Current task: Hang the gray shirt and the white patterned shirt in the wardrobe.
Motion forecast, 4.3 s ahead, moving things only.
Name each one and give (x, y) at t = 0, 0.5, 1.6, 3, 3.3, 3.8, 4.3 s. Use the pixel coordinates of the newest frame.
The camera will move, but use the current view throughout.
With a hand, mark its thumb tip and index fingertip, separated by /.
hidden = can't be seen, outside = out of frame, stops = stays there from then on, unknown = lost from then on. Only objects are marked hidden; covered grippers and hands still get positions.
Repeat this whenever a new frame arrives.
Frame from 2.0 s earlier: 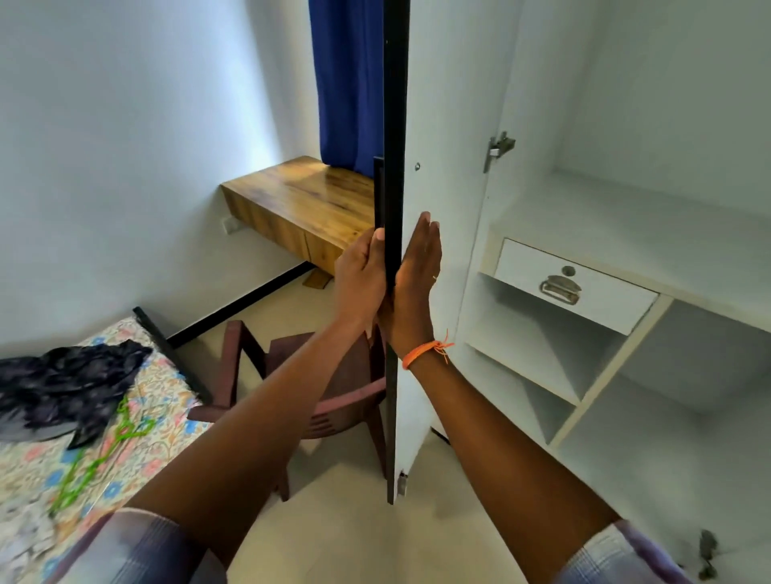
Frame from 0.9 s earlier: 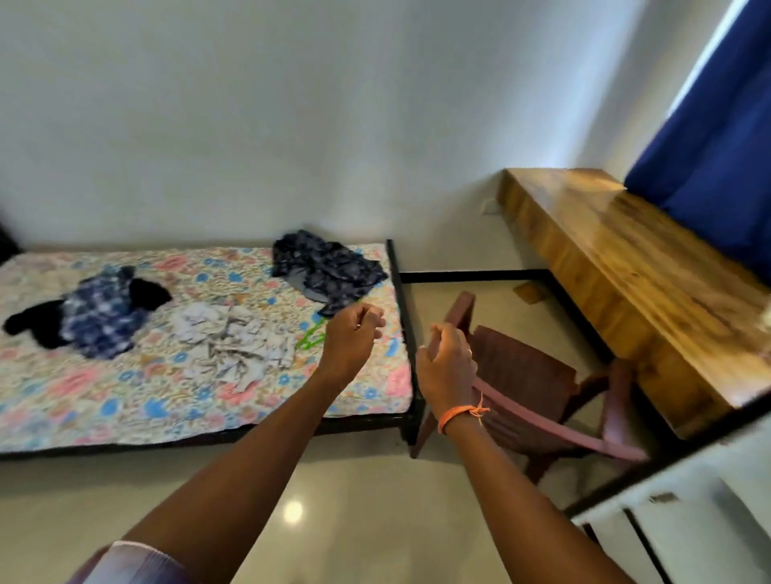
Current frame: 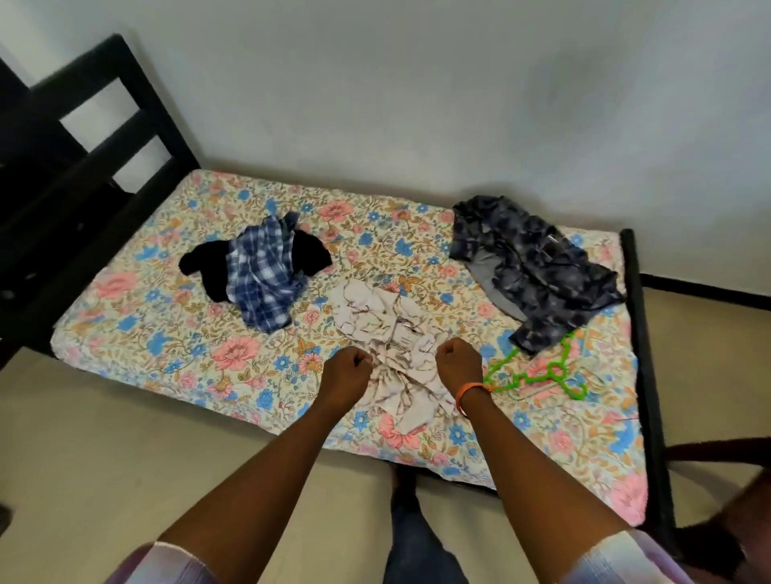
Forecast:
white patterned shirt: (393, 353) (396, 352) (411, 274) hidden hidden hidden hidden
left hand: (367, 363)/(365, 374) (382, 316)/(383, 316) (414, 201)/(413, 184) unknown
right hand: (447, 349)/(447, 362) (423, 313)/(418, 311) (452, 178)/(453, 188) unknown

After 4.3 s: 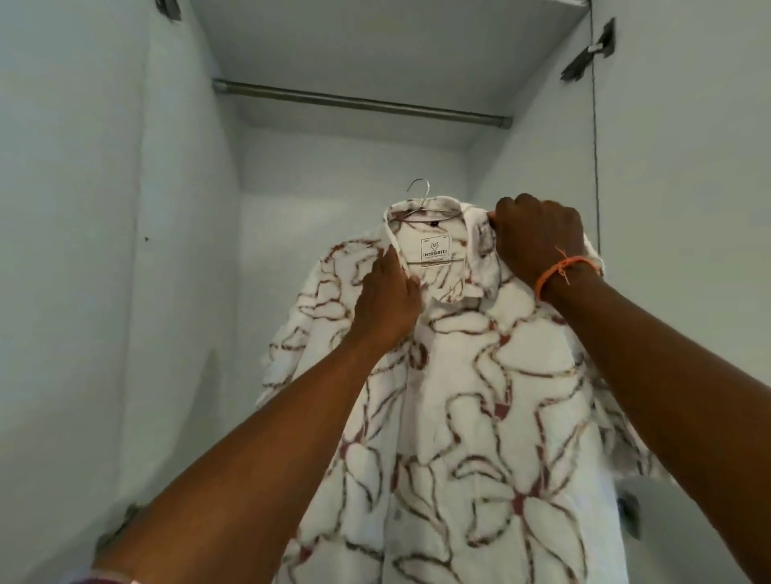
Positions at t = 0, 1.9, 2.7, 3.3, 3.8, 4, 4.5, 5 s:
white patterned shirt: (452, 403) (458, 260) hidden hidden hidden hidden hidden hidden
left hand: (417, 276)/(402, 257) (430, 222)/(418, 196) outside unknown
right hand: (500, 214)/(513, 221) (459, 158)/(467, 144) outside unknown

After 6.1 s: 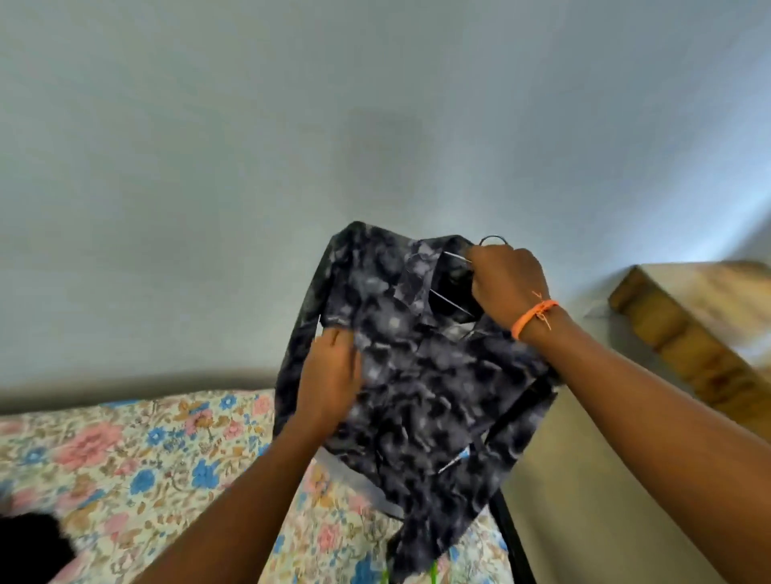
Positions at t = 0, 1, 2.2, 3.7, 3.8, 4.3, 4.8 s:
gray mottled shirt: (410, 379) outside hidden hidden hidden hidden hidden
left hand: (353, 351)/(353, 340) outside unknown

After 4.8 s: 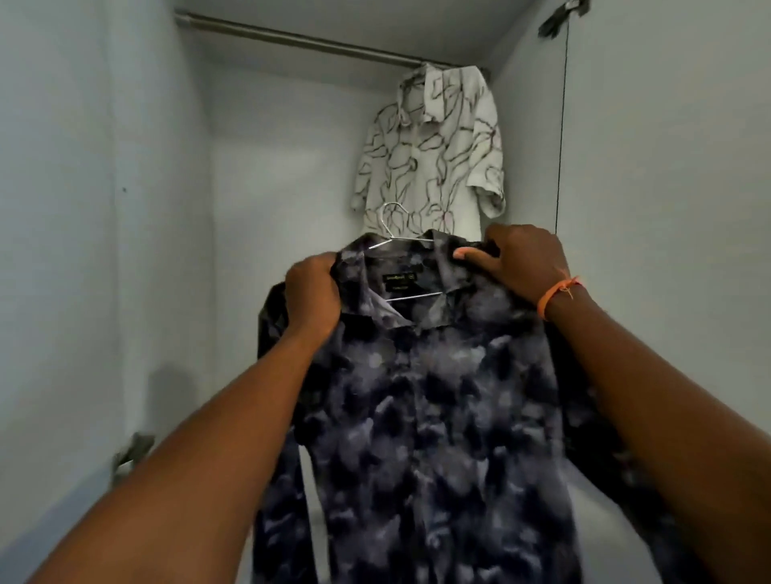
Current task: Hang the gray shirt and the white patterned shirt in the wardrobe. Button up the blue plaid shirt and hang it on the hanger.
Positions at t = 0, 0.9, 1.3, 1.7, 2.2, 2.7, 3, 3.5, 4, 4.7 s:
gray mottled shirt: (428, 421) (376, 250) (380, 213) (388, 202) (402, 209) (381, 234) (398, 212) hidden hidden hidden
left hand: (322, 274)/(339, 278) (349, 174)/(347, 177) (375, 146)/(372, 145) (387, 137)/(383, 130) (388, 150)/(384, 142) (358, 176)/(349, 174) (327, 231)/(306, 220) (114, 475)/(67, 455) unknown
right hand: (457, 253)/(496, 254) (404, 134)/(418, 140) (410, 103)/(422, 95) (411, 83)/(421, 77) (416, 86)/(429, 82) (390, 159)/(406, 135) (345, 233)/(364, 211) (115, 475)/(132, 446) unknown

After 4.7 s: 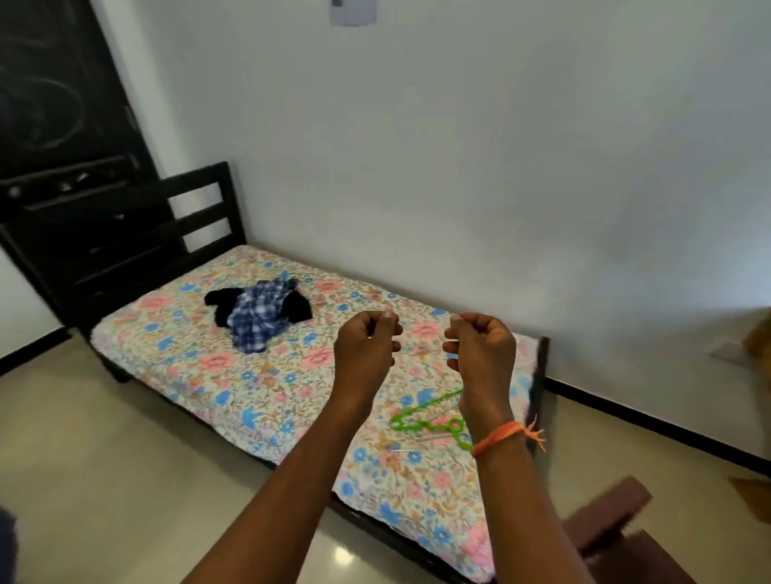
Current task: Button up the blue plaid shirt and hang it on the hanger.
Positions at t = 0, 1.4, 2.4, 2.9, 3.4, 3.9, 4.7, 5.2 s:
blue plaid shirt: (260, 313) (260, 313) (258, 293) (260, 302) (291, 313) (303, 332) (303, 310) (323, 335)
left hand: (390, 312)/(400, 323) (240, 284)/(236, 285) (237, 294)/(230, 290) (235, 306)/(236, 307) (262, 311)/(259, 315) (279, 299)/(280, 291) (302, 301)/(298, 299) (316, 330)/(327, 330)
right hand: (456, 319)/(456, 318) (260, 284)/(262, 285) (294, 284)/(289, 286) (265, 306)/(266, 306) (338, 326)/(338, 332) (315, 348)/(319, 348) (310, 298)/(308, 300) (321, 318)/(324, 319)

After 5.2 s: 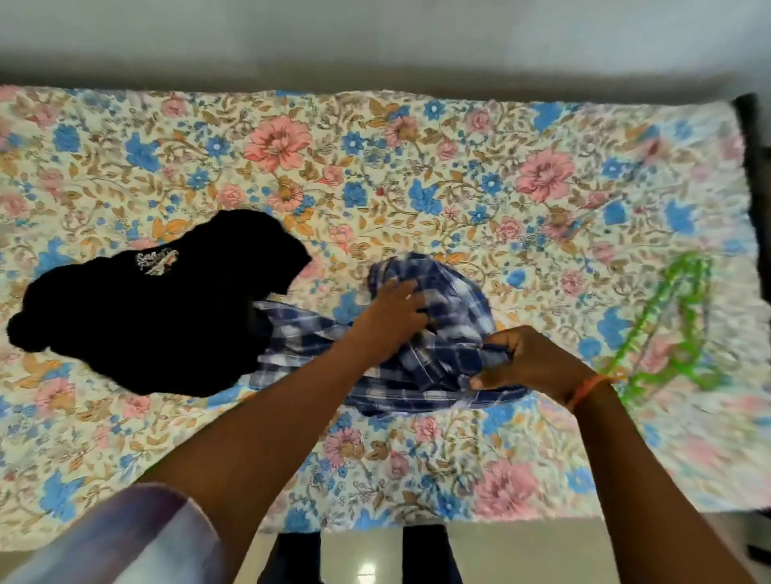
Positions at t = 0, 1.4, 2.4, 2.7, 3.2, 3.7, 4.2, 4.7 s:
blue plaid shirt: (422, 343) hidden hidden hidden hidden hidden (488, 289) (444, 285)

